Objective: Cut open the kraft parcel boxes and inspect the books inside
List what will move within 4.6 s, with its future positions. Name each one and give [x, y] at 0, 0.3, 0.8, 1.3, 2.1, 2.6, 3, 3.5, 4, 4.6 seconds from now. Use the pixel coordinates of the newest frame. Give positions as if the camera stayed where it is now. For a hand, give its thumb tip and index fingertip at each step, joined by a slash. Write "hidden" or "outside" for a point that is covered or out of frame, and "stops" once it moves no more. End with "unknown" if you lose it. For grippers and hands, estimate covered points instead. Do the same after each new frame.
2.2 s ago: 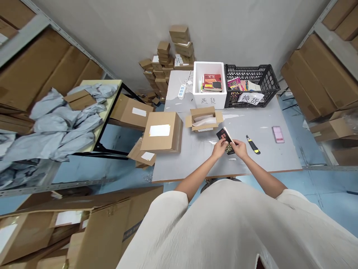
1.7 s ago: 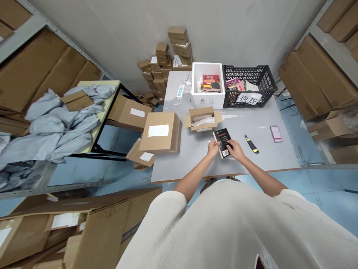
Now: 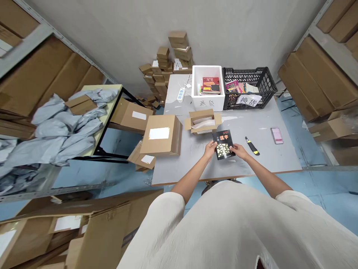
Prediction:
black book with patterned cover: [224, 144] [221, 142] [233, 122] [239, 96] [231, 86] stops
left hand: [219, 140]/[218, 142] [216, 136]/[215, 139] [230, 132]/[226, 132] unknown
right hand: [229, 147]/[229, 147] [228, 148]/[230, 148] [239, 128]/[239, 129] [244, 105]/[246, 104] [237, 107]/[239, 105] [227, 122]/[227, 120] [220, 129]/[221, 124] [214, 132]/[213, 126] [218, 126]/[219, 125] [212, 122]/[212, 116]

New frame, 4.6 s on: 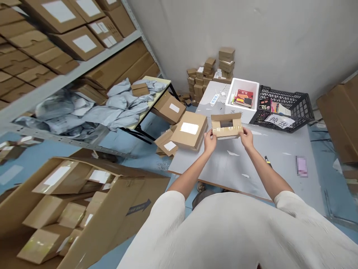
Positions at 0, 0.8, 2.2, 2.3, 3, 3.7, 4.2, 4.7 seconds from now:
small open kraft box: [227, 126] [147, 119] hidden hidden hidden hidden hidden hidden
taped kraft parcel with white labels: [190, 131] [190, 131] [193, 132] [195, 131] [230, 141] [236, 145] [235, 145] [238, 148]
left hand: [214, 133]/[213, 129] [141, 132]/[135, 127] unknown

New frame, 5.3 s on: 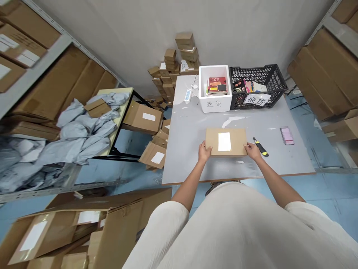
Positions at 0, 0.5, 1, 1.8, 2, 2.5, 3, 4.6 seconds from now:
right hand: [245, 145]/[244, 145] [243, 145]/[243, 139] [242, 143]/[248, 130] [245, 139]/[245, 134] [243, 139]/[244, 132] [243, 142]/[246, 130] [248, 139]/[248, 136] [249, 137]/[248, 132]

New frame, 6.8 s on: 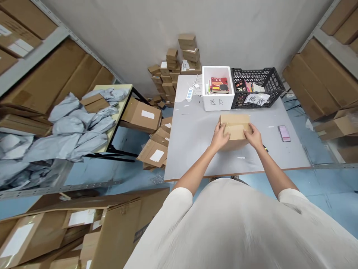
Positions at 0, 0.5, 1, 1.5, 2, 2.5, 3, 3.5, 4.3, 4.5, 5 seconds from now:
taped kraft parcel with white labels: [234, 131] [228, 129] [212, 132] [210, 134] [225, 135] stops
black and yellow utility knife: [265, 149] [265, 149] [265, 149] [265, 149] [265, 149] [259, 139] [257, 140] [258, 131] [220, 133] stops
left hand: [229, 134]/[226, 124] [231, 135]/[235, 128] [211, 132]/[208, 121] [194, 138]/[191, 128] [211, 141]/[207, 132] [211, 141]/[206, 133] [210, 139]/[204, 133] [211, 140]/[205, 133] [214, 143]/[216, 137] stops
right hand: [243, 130]/[247, 123] [241, 128]/[242, 121] [224, 132]/[222, 130] [227, 138]/[228, 132] [242, 138]/[242, 133] [259, 143]/[259, 139] [256, 146]/[257, 142] [258, 135]/[256, 133] [225, 134]/[223, 133] stops

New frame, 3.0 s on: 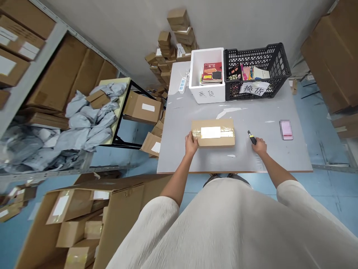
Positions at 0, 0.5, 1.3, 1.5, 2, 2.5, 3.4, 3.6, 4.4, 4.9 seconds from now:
black and yellow utility knife: [252, 138] [251, 129] [200, 133] [198, 134] [197, 133] [197, 133] [204, 134] [207, 134] [242, 133] [252, 134]
left hand: [197, 137]/[192, 130] [197, 138]/[193, 130] [198, 142]/[201, 136] [198, 142]/[201, 136] [198, 142]/[201, 137] [198, 141]/[201, 136] [197, 142]/[201, 137] [197, 142]/[200, 136] [197, 143]/[200, 134] [224, 146]/[225, 132]
right hand: [252, 143]/[254, 139] [252, 133]/[250, 130] [209, 133]/[209, 131] [207, 133]/[207, 131] [206, 133]/[207, 132] [206, 133]/[208, 131] [213, 133]/[216, 133] [216, 133]/[219, 133] [247, 132]/[246, 132] [255, 135]/[253, 134]

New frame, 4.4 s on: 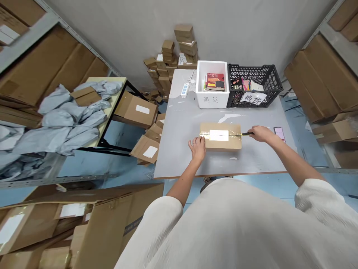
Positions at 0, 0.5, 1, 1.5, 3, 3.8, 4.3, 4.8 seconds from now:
black and yellow utility knife: [248, 134] [255, 135] [252, 135] [248, 135] [250, 140] [248, 138] [254, 133] [227, 126]
left hand: [203, 144]/[206, 136] [229, 148]/[230, 134] [229, 149]/[230, 137] [228, 150]/[229, 138] [227, 136]/[230, 126] [229, 135]/[228, 127] [228, 136]/[228, 126] [223, 149]/[221, 136]
right hand: [250, 134]/[249, 135] [258, 137]/[255, 137] [254, 137]/[251, 136] [249, 136]/[248, 136] [251, 143]/[247, 139] [250, 141]/[247, 136] [255, 136]/[255, 131] [228, 129]/[227, 126]

